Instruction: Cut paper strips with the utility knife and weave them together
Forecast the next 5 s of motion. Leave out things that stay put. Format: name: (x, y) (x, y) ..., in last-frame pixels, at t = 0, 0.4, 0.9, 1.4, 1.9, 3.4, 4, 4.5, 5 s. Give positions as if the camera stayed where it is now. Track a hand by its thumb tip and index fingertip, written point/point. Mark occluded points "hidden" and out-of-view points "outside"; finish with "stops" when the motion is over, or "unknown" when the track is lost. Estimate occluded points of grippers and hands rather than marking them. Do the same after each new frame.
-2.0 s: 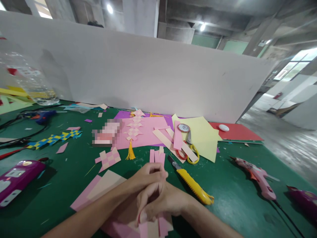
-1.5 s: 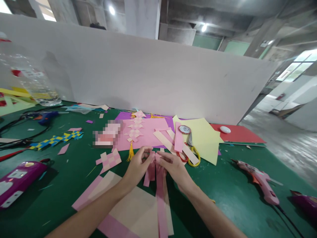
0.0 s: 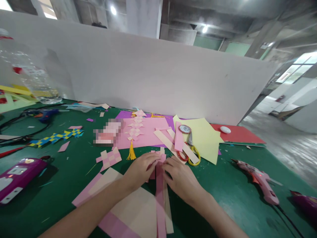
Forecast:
pink paper strip: (160, 196) (160, 196) (160, 195) (166, 182) (166, 181) (168, 179) (175, 171) (169, 167) (163, 183)
pink paper strip: hidden hidden hidden (160, 195) (159, 193) (157, 192) (159, 185) (158, 197) (155, 205)
left hand: (157, 162)/(164, 159) (156, 161)/(162, 157) (156, 162)/(163, 159) (162, 166)/(163, 167) (163, 168)/(164, 152) (168, 180)/(165, 149) (167, 174)/(164, 150) (166, 168)/(164, 174) (160, 156)/(156, 165)
right hand: (164, 171)/(163, 174) (159, 220)/(156, 178) (159, 202)/(155, 178) (167, 178)/(159, 168) (167, 179)/(162, 156) (168, 167)/(174, 144) (175, 160)/(176, 146) (190, 152)/(188, 151) (165, 182)/(155, 180)

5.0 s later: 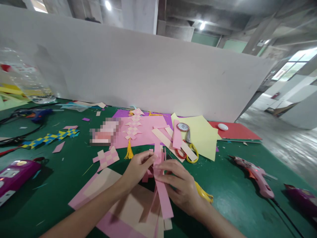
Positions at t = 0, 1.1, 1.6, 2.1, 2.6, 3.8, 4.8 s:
pink paper strip: (161, 182) (163, 177) (161, 177) (163, 175) (162, 176) (161, 179) (160, 183)
pink paper strip: (154, 204) (153, 210) (154, 210) (153, 210) (153, 211) stops
left hand: (157, 155)/(154, 164) (165, 172)/(152, 181) (165, 173)/(152, 181) (167, 178)/(153, 183) (167, 174)/(157, 187) (167, 173)/(153, 187) (167, 173)/(163, 189)
right hand: (164, 181)/(153, 179) (166, 163)/(169, 170) (164, 167)/(166, 171) (167, 164)/(170, 172) (166, 163)/(171, 173) (169, 163)/(169, 172) (165, 166)/(165, 173)

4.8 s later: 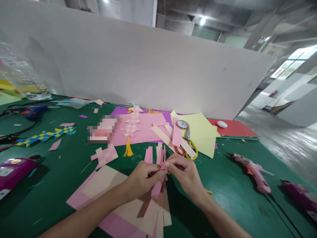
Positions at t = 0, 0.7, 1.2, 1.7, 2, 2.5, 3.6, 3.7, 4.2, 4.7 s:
pink paper strip: (159, 180) (159, 183) (159, 183) (168, 169) (168, 169) (170, 166) (171, 164) (171, 164) (172, 163) (169, 165)
pink paper strip: (152, 210) (152, 212) (152, 212) (153, 206) (154, 206) (154, 206) (154, 205) (154, 205) (154, 205) (155, 199)
left hand: (166, 170)/(162, 186) (167, 171)/(167, 189) (168, 174)/(166, 191) (171, 177)/(168, 190) (170, 174)/(171, 189) (170, 175)/(170, 187) (170, 174)/(173, 179) (170, 173)/(173, 179) (168, 168)/(174, 177) (118, 117)/(106, 107)
right hand: (165, 163)/(164, 170) (165, 164)/(165, 172) (168, 161)/(167, 168) (175, 155)/(174, 160) (176, 154)/(175, 158) (182, 150)/(179, 154) (185, 147)/(183, 151) (185, 147)/(182, 151) (185, 147)/(183, 152) (179, 149)/(178, 158)

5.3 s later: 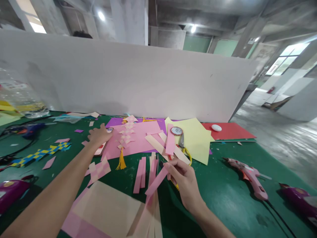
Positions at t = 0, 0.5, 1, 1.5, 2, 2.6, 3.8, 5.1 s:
pink paper strip: (157, 181) (157, 183) (153, 179) (153, 181) (151, 187) (150, 191) (158, 179) (162, 173)
left hand: (115, 129)/(101, 127) (131, 136)/(132, 133) (156, 177)/(156, 191) (154, 180)/(151, 196) (156, 181)/(150, 199) (157, 180)/(153, 201) (159, 180)/(161, 195) (156, 180)/(156, 198)
right hand: (167, 163)/(165, 170) (166, 165)/(165, 171) (154, 175)/(152, 172) (154, 174)/(155, 184) (155, 174)/(156, 181) (157, 173)/(156, 180) (165, 165)/(164, 169) (173, 157)/(173, 163)

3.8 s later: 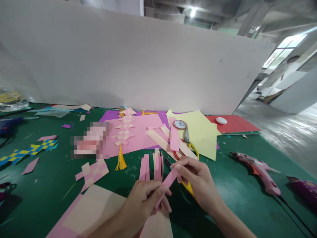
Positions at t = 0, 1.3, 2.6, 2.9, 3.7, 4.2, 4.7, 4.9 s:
pink paper strip: (168, 183) (173, 176) (162, 184) (146, 166) (146, 173) (145, 168) stops
pink paper strip: (155, 221) (155, 221) (155, 221) (157, 198) (154, 199) (160, 189) (156, 197) (159, 201)
left hand: (168, 183)/(171, 200) (165, 183)/(166, 205) (164, 179)/(159, 197) (148, 161)/(146, 152) (144, 168)/(145, 162) (162, 185)/(161, 188) (159, 181)/(157, 184) (158, 187)/(159, 188)
right hand: (175, 166)/(174, 170) (184, 155)/(183, 162) (168, 169)/(165, 169) (166, 179)/(157, 179) (173, 180)/(171, 186) (169, 177)/(166, 181) (167, 176)/(157, 170) (163, 180)/(155, 179)

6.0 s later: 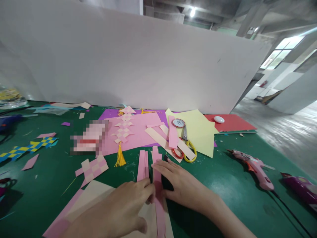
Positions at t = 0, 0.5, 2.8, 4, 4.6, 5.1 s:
pink paper strip: (158, 194) (159, 196) (156, 213) stops
cream paper strip: hidden hidden (220, 220) (143, 183) (145, 195) (142, 211)
cream paper strip: hidden hidden (167, 229) hidden (159, 220) (165, 185)
left hand: (144, 222)/(150, 204) (143, 216)/(150, 205) (167, 201)/(167, 200) (158, 165)/(161, 178) (162, 174)/(164, 186) (162, 177)/(164, 167)
right hand: (164, 191)/(152, 168) (163, 201)/(153, 167) (202, 176)/(204, 199) (173, 237)/(165, 223) (176, 202)/(162, 203) (167, 158)/(169, 156)

